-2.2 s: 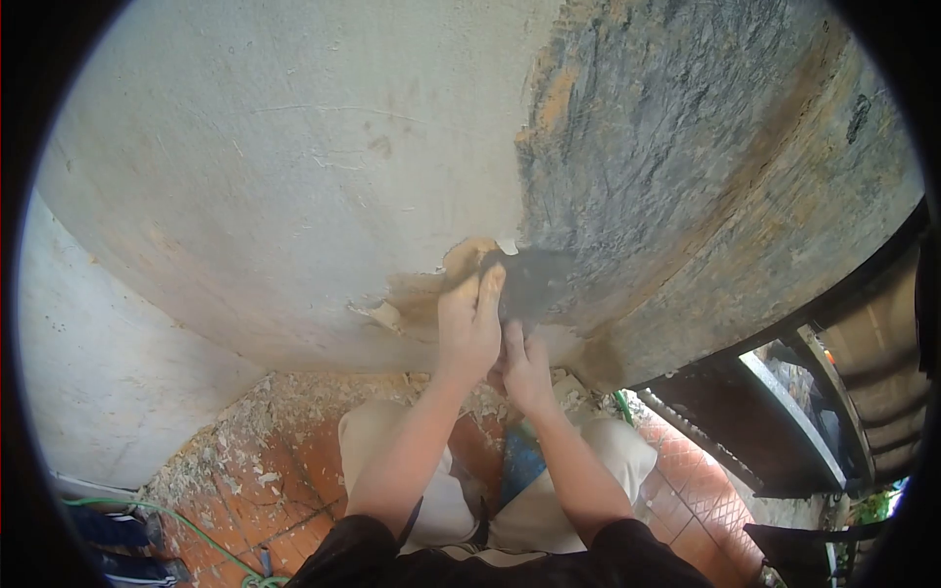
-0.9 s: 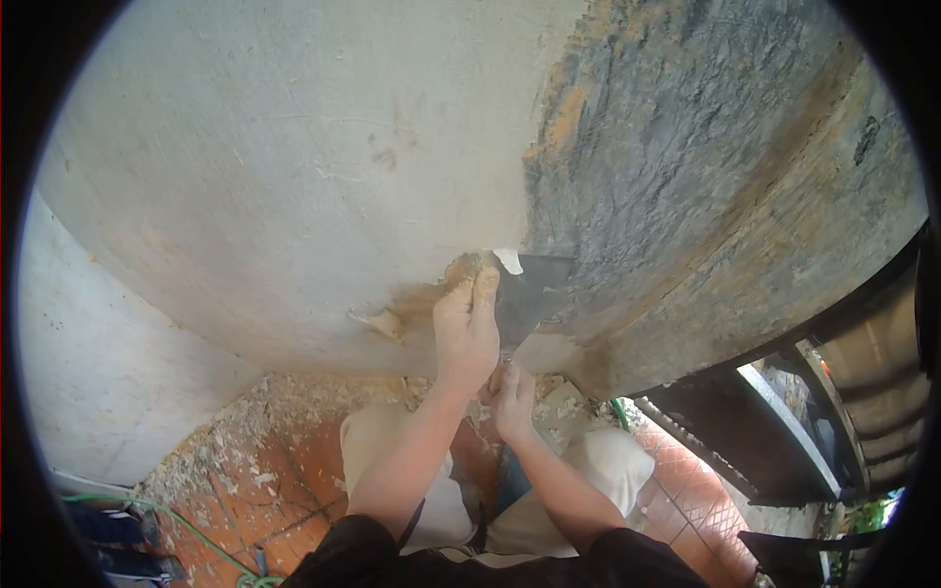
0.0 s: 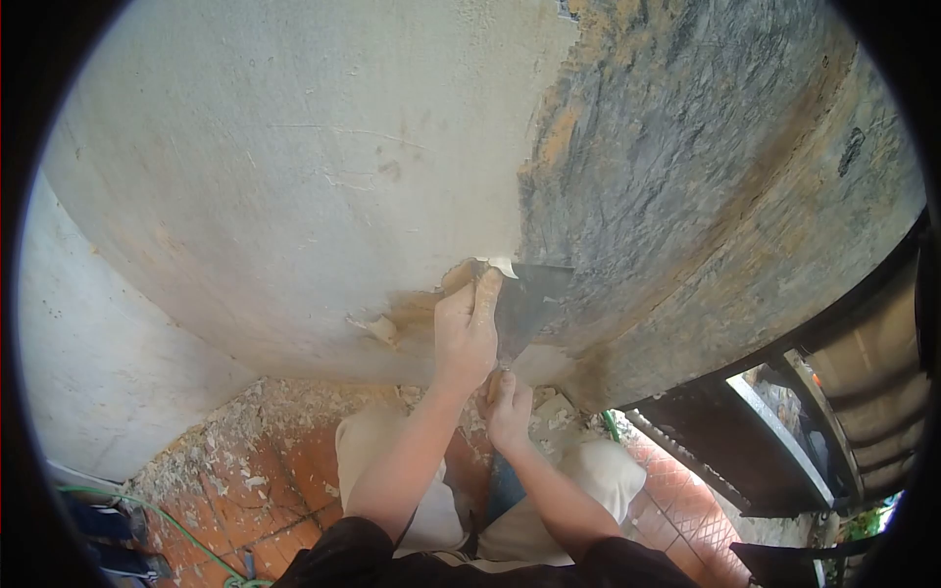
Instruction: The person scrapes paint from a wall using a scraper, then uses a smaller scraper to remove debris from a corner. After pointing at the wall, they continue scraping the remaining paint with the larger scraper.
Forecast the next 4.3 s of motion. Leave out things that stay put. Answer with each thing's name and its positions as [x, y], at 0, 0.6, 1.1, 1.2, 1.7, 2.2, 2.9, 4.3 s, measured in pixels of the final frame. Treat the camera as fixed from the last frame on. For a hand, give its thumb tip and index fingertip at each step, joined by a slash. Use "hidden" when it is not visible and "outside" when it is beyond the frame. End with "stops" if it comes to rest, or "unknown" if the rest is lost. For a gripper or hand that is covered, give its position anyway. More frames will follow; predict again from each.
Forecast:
metal scraper with yellow handle: [518, 315] [541, 321] [548, 308] [550, 321] [574, 308] [571, 311] [538, 315] [576, 310]
left hand: [493, 275]/[493, 316] [508, 284]/[510, 326] [509, 272]/[517, 319] [516, 291]/[525, 334] [540, 279]/[567, 299] [530, 280]/[557, 295] [492, 285]/[519, 299] [511, 289]/[551, 316]
right hand: [509, 369]/[486, 397] [540, 367]/[529, 400] [548, 361]/[541, 395] [555, 365]/[548, 397] [588, 360]/[589, 381] [588, 371]/[593, 391] [549, 373]/[552, 390] [618, 367]/[605, 367]

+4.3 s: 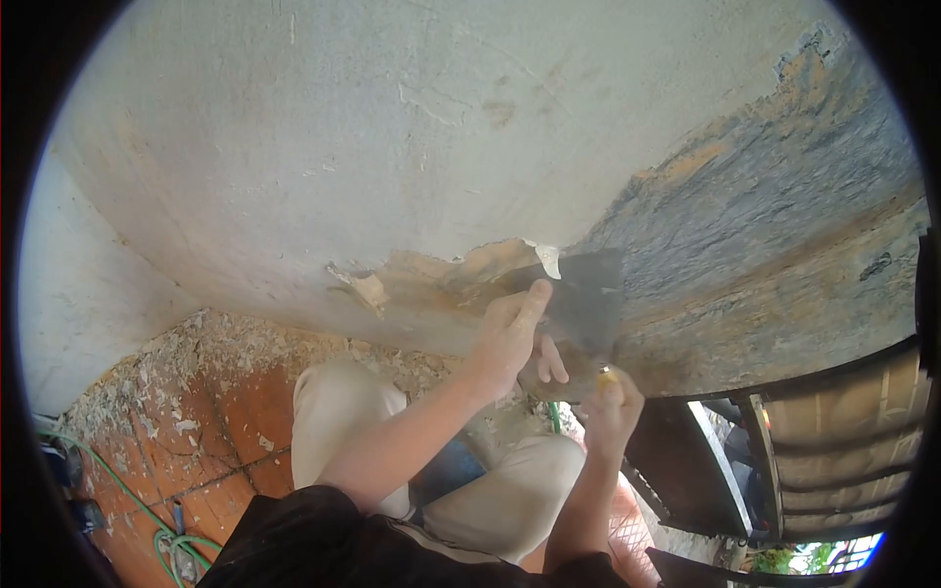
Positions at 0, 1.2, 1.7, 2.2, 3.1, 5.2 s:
metal scraper with yellow handle: [588, 312] [589, 313] [583, 308] [600, 310] [594, 295] [608, 300]
left hand: [537, 278]/[565, 313] [543, 282]/[548, 329] [559, 287]/[549, 332] [560, 296]/[558, 336] [572, 288]/[562, 335] [563, 287]/[564, 325]
right hand: [612, 376]/[596, 372] [619, 365]/[615, 363] [625, 374]/[606, 387] [651, 366]/[631, 362] [631, 366]/[625, 366] [640, 394]/[663, 387]

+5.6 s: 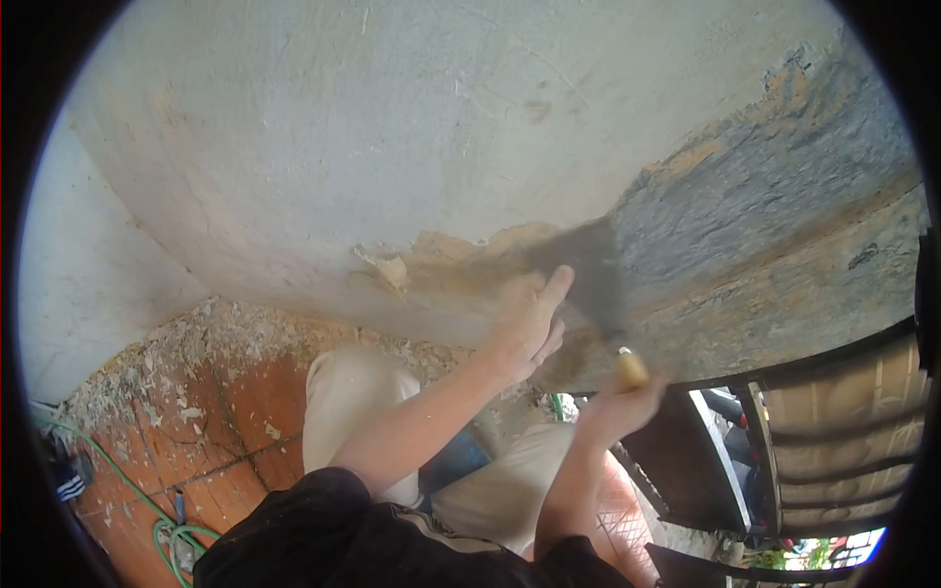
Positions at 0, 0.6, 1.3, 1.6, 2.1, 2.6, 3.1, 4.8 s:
metal scraper with yellow handle: [595, 288] [704, 336] [639, 328] [638, 328] [632, 330] [622, 332] [612, 334] [599, 334]
left hand: [568, 266]/[561, 300] [477, 364]/[481, 285] [496, 461]/[506, 291] [497, 491]/[520, 296] [484, 487]/[528, 290] [475, 393]/[528, 267] [474, 368]/[527, 291] [482, 374]/[539, 317]
right hand: [647, 373]/[639, 382] [675, 396]/[662, 390] [631, 394]/[613, 402] [630, 397]/[612, 406] [627, 398]/[607, 408] [618, 396]/[599, 408] [609, 396]/[593, 408] [602, 396]/[585, 411]

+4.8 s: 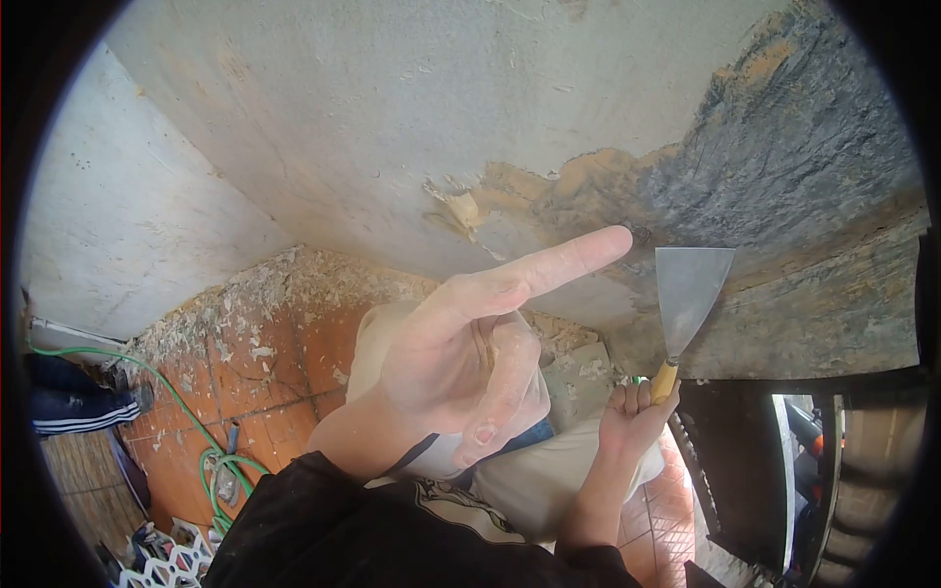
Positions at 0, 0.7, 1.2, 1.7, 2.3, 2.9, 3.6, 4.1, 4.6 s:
metal scraper with yellow handle: [685, 307] [681, 303] [677, 299] [635, 281] [612, 272] [614, 259] [605, 257] stops
left hand: [510, 292]/[598, 244] [522, 310]/[588, 251] [581, 285]/[594, 274] [626, 265]/[641, 275] [599, 236]/[610, 252] [599, 235]/[607, 247] [600, 225]/[606, 230] [601, 224]/[601, 235] [610, 219]/[602, 242]

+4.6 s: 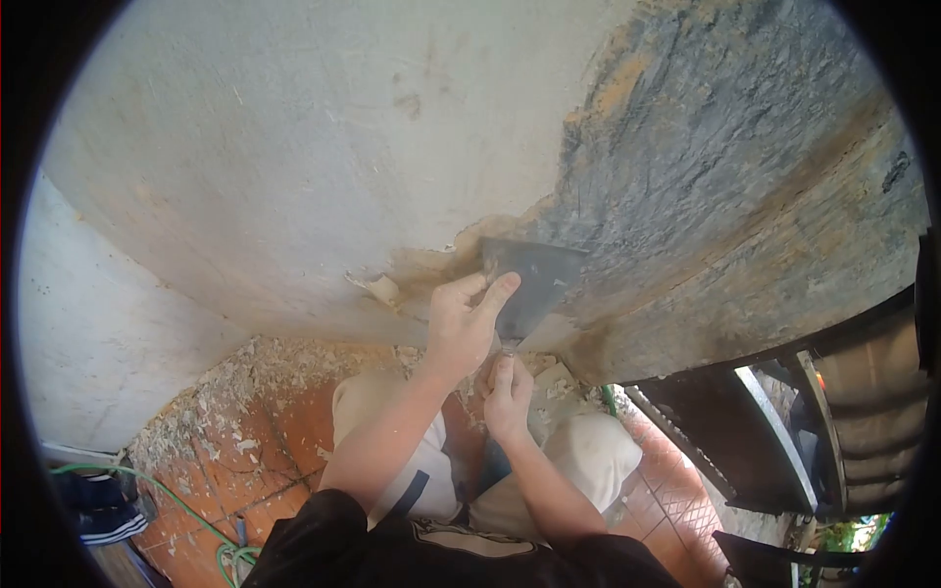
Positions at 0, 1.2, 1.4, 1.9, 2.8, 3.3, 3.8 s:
metal scraper with yellow handle: [523, 298] [551, 292] [559, 285] [562, 276] [619, 223] [634, 205] [645, 197]
left hand: [513, 272]/[514, 293] [540, 272]/[522, 304] [548, 266]/[530, 298] [555, 258]/[520, 296] [619, 183]/[591, 240] [633, 166]/[599, 229] [645, 164]/[632, 215]
right hand: [508, 353]/[490, 375] [525, 352]/[503, 374] [530, 350]/[506, 372] [535, 340]/[506, 363] [584, 306]/[550, 346] [594, 304]/[553, 348] [613, 309]/[558, 349]

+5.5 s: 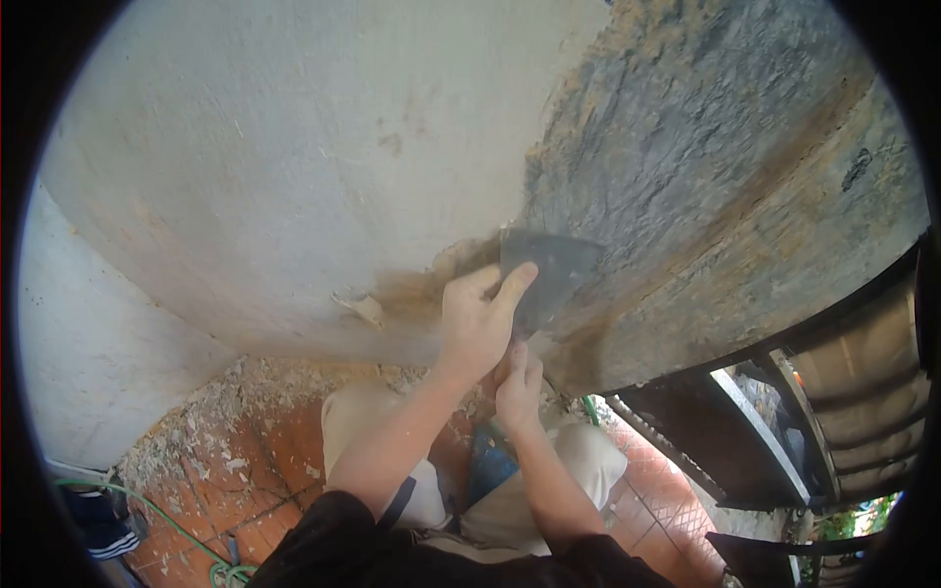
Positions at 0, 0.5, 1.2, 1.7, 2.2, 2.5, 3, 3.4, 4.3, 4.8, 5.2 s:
metal scraper with yellow handle: [541, 290] [508, 314] [489, 323] [493, 308] [490, 305] [489, 307] [481, 323] [483, 327] [487, 325] [488, 320] [503, 304]
left hand: [522, 275]/[512, 306] [492, 289]/[492, 313] [472, 305]/[475, 323] [473, 299]/[472, 317] [470, 292]/[465, 319] [472, 292]/[468, 313] [464, 307]/[456, 336] [462, 308]/[469, 319] [471, 298]/[478, 314] [479, 294]/[466, 324] [492, 279]/[480, 315]
right hand: [519, 342]/[498, 376] [498, 357]/[484, 385] [479, 360]/[470, 386] [475, 355]/[467, 377] [471, 356]/[461, 381] [467, 359]/[457, 385] [465, 367]/[459, 375] [473, 370]/[471, 375] [476, 368]/[473, 377] [474, 361]/[465, 379] [487, 361]/[478, 379]

